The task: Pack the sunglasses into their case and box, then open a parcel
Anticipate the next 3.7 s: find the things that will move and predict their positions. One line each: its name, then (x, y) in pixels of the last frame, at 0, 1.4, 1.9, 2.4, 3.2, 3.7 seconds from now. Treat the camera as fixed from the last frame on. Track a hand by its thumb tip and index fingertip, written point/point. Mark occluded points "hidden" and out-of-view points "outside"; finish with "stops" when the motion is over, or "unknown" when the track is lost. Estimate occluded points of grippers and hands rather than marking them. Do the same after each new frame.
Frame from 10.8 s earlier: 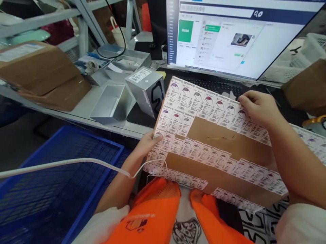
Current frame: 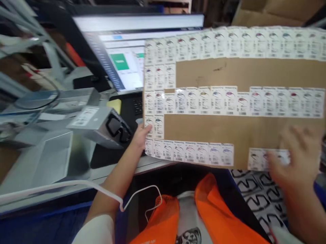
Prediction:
cardboard sheet covered with product labels: (234, 100) (294, 132) hidden hidden hidden outside
left hand: (154, 125)/(153, 121) (204, 178)/(216, 137) (124, 219)/(155, 153) unknown

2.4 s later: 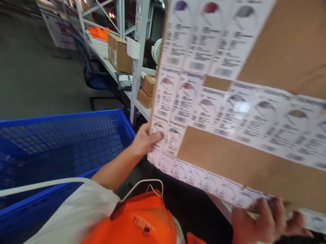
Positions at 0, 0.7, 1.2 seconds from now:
cardboard sheet covered with product labels: (260, 119) (107, 96) (81, 173)
left hand: (163, 135)/(163, 129) (34, 172)/(10, 179) outside
right hand: (232, 193)/(256, 190) (190, 178)/(190, 172) (168, 180)/(167, 177)

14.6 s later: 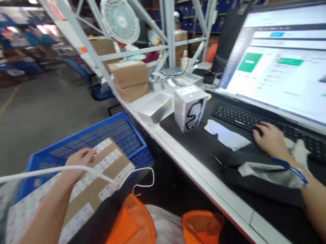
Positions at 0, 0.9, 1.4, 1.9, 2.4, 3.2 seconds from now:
cardboard sheet covered with product labels: (74, 193) (108, 143) stops
silver sunglasses box with black logo: (190, 108) (190, 108) (190, 108) (190, 108) (190, 108) (190, 85)
left hand: (106, 142)/(105, 149) (220, 129)/(231, 126) (218, 133)/(232, 126) (227, 141)/(236, 129) (200, 106)/(192, 84) (173, 83)/(179, 85)

